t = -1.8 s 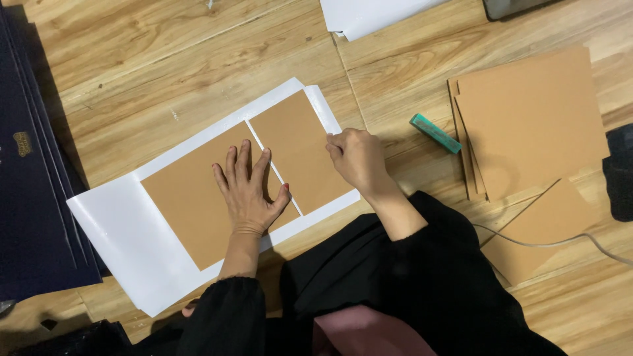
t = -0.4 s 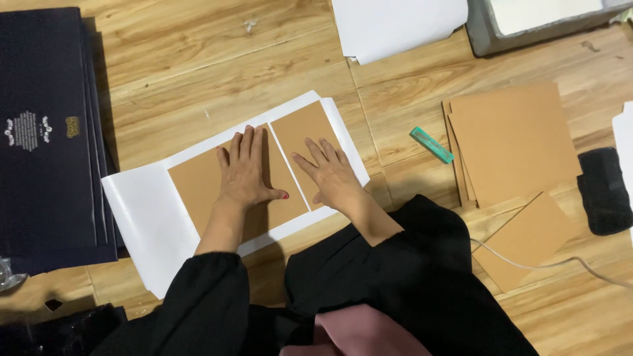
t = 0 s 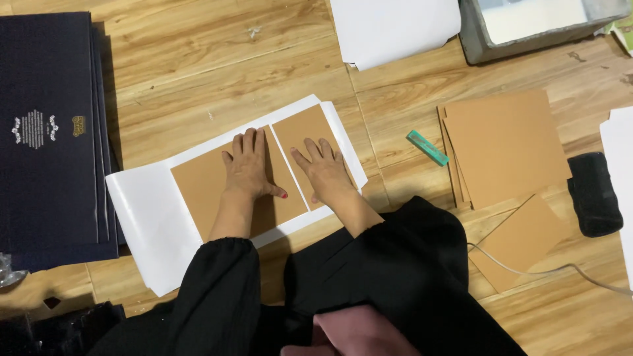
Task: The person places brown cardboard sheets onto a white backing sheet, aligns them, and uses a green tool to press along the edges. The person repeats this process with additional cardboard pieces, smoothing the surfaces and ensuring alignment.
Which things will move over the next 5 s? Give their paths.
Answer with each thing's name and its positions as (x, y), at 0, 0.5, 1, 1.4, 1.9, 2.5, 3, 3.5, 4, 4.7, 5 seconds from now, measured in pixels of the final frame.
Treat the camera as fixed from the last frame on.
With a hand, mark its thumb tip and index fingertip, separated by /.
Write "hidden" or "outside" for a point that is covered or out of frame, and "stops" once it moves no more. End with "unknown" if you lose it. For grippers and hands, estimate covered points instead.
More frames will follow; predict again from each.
left hand: (282, 200)/(261, 131) (282, 200)/(261, 132) (282, 202)/(261, 133) (282, 201)/(261, 133) (283, 187)/(261, 128) (283, 187)/(261, 128) (284, 189)/(263, 130) (282, 186)/(263, 129) (282, 186)/(261, 130) (308, 227)/(292, 171) (309, 224)/(291, 169)

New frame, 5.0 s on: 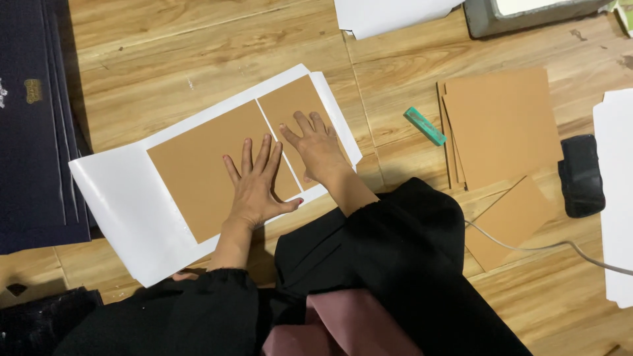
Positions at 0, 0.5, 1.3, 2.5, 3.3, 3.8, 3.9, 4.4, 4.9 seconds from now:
white backing sheet with dark reverse side: (217, 171) (217, 171) (217, 171) (259, 161) (252, 141) stops
large brown cardboard sheet: (224, 170) (224, 170) (224, 170) (260, 160) (252, 141) stops
small brown cardboard piece: (304, 133) (304, 133) (304, 133) (341, 126) (324, 92) stops
left hand: (300, 204)/(281, 144) (299, 196)/(281, 144) (280, 185)/(263, 143) (139, 193)/(142, 193) (145, 219)/(129, 206) (113, 229)/(120, 221) (116, 241)/(117, 237) outside/(28, 301) (101, 241)/(124, 240)
right hand: (309, 183)/(284, 130) (309, 182)/(285, 130) (309, 184)/(283, 131) (339, 175)/(334, 141) (339, 132)/(317, 110) (416, 131)/(418, 122) (414, 141)/(416, 137) (416, 152)/(419, 160) (453, 133)/(480, 127)

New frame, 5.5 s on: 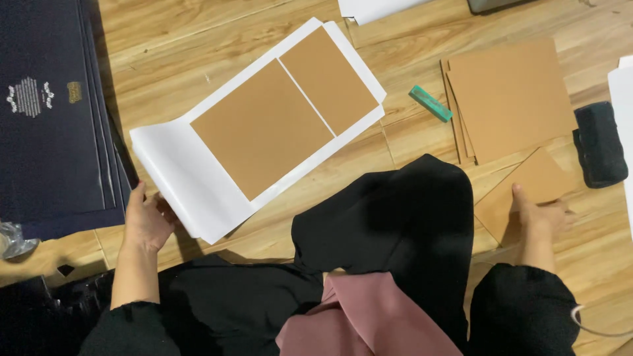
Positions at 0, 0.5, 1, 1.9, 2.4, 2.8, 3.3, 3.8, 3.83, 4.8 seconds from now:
large brown cardboard sheet: (262, 129) (264, 135) (262, 134) (242, 137) stops
small brown cardboard piece: (329, 81) (327, 82) (325, 81) (316, 84) stops
small brown cardboard piece: (524, 196) (528, 196) (430, 190) (196, 176) (204, 183) (201, 189) stops
left hand: (141, 182)/(167, 190) (183, 212)/(157, 203) (183, 217)/(150, 201) (196, 181)/(202, 172) (201, 196)/(184, 194) (196, 203)/(176, 201) stops
right hand: (517, 187)/(563, 203) (606, 187)/(599, 187) unknown

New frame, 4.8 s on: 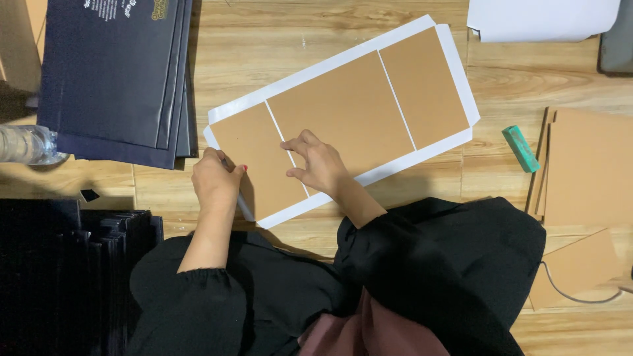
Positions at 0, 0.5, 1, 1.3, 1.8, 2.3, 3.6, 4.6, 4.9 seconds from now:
white backing sheet with dark reverse side: (341, 124) (341, 124) (341, 124) (341, 124) (341, 124) (341, 124) (324, 84) (319, 99) (321, 101)
large brown cardboard sheet: (341, 124) (341, 124) (341, 124) (341, 124) (341, 124) (341, 124) (327, 83) (320, 100) (322, 101)
small brown cardboard piece: (424, 88) (424, 88) (424, 88) (424, 88) (424, 88) (424, 88) outside (287, 12) (289, 10)
small brown cardboard piece: (258, 161) (258, 162) (258, 161) (259, 162) (260, 160) (259, 162) (289, 170) (353, 184) (353, 185)
left hand: (240, 169)/(222, 160) (241, 168)/(221, 159) (241, 168)/(222, 158) (241, 168)/(222, 158) (242, 168)/(223, 160) (242, 168)/(224, 159) (260, 160)/(233, 147) (306, 171)/(311, 145) (329, 114)/(352, 97)
right hand: (290, 175)/(285, 148) (290, 175)/(286, 148) (290, 174)/(286, 148) (290, 174)/(286, 149) (290, 173)/(283, 146) (290, 173)/(284, 146) (355, 120)/(358, 55) (375, 178)/(410, 148) (378, 180)/(406, 143)

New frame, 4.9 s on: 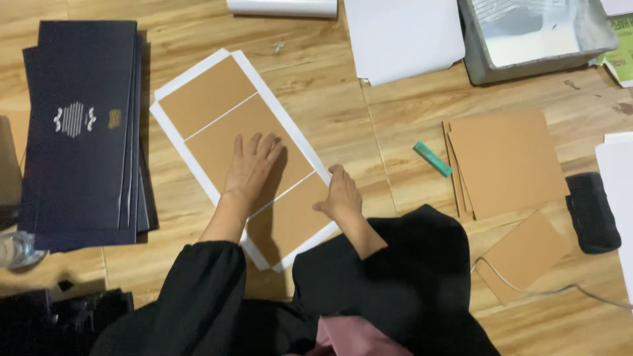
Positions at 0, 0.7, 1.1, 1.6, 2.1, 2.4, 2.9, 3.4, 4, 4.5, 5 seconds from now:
green rectangular tool: (433, 159) (433, 159) (433, 159) (433, 159) (374, 151) (320, 184) (315, 159) (296, 121) (269, 99) (254, 87) (244, 73)
left hand: (263, 166)/(279, 148) (258, 151)/(274, 115) (262, 147)/(273, 114) (303, 174)/(300, 145) (292, 168)/(296, 148) (287, 168)/(295, 150) (285, 170)/(295, 152) (286, 173)/(296, 155) (287, 174)/(296, 155) (288, 176)/(296, 156) (287, 177)/(290, 163)
right hand: (315, 211)/(332, 174) (320, 198)/(309, 155) (325, 200)/(307, 160) (337, 206)/(324, 178) (366, 159)/(372, 143) (320, 187)/(322, 179) (311, 170)/(315, 159) (291, 134)/(296, 124) (267, 108)/(270, 99) (254, 95)/(257, 85) (247, 82)/(251, 75)

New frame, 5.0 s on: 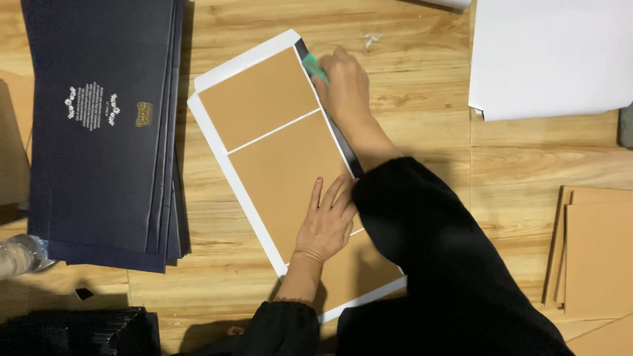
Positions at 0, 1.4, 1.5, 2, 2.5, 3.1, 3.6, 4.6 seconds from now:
white backing sheet with dark reverse side: (300, 187) (300, 187) (300, 187) (300, 187) (300, 187) (300, 187) (301, 184) (221, 99)
large brown cardboard sheet: (300, 187) (300, 187) (300, 187) (300, 187) (300, 187) (300, 187) (301, 184) (221, 99)
small brown cardboard piece: (258, 99) (258, 99) (258, 99) (258, 99) (258, 99) (258, 99) (265, 105) (288, 241)
small brown cardboard piece: (347, 268) (347, 268) (347, 268) (347, 268) (347, 268) (347, 268) (350, 273) outside
green rectangular tool: (318, 70) (328, 94) (328, 111) (305, 55) (349, 123) (391, 253) (440, 248) (533, 261)
left hand: (349, 217)/(355, 200) (350, 213)/(365, 190) (349, 212)/(366, 189) (348, 212)/(362, 191) (349, 211)/(362, 190) (348, 210)/(357, 177) (359, 228)/(383, 187) (58, 36)/(113, 50)
right hand: (316, 80)/(324, 72) (323, 105)/(328, 91) (323, 113)/(326, 101) (304, 75)/(310, 64) (338, 130)/(345, 119) (382, 256)/(391, 242) (431, 254)/(442, 237) (514, 268)/(439, 235)

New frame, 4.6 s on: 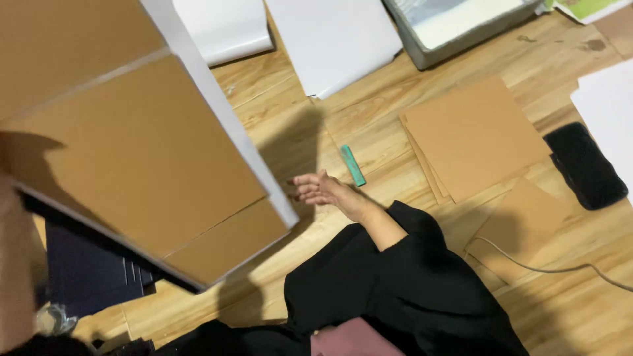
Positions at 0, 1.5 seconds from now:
white backing sheet with dark reverse side: (136, 158) (224, 188)
large brown cardboard sheet: (136, 158) (224, 188)
small brown cardboard piece: (229, 242) (280, 236)
small brown cardboard piece: (69, 47) (174, 145)
green rectangular tool: (353, 165) (286, 182)
left hand: (16, 143)/(51, 146) (266, 193)/(263, 170)
right hand: (323, 170)/(296, 180) (292, 186)/(289, 174)

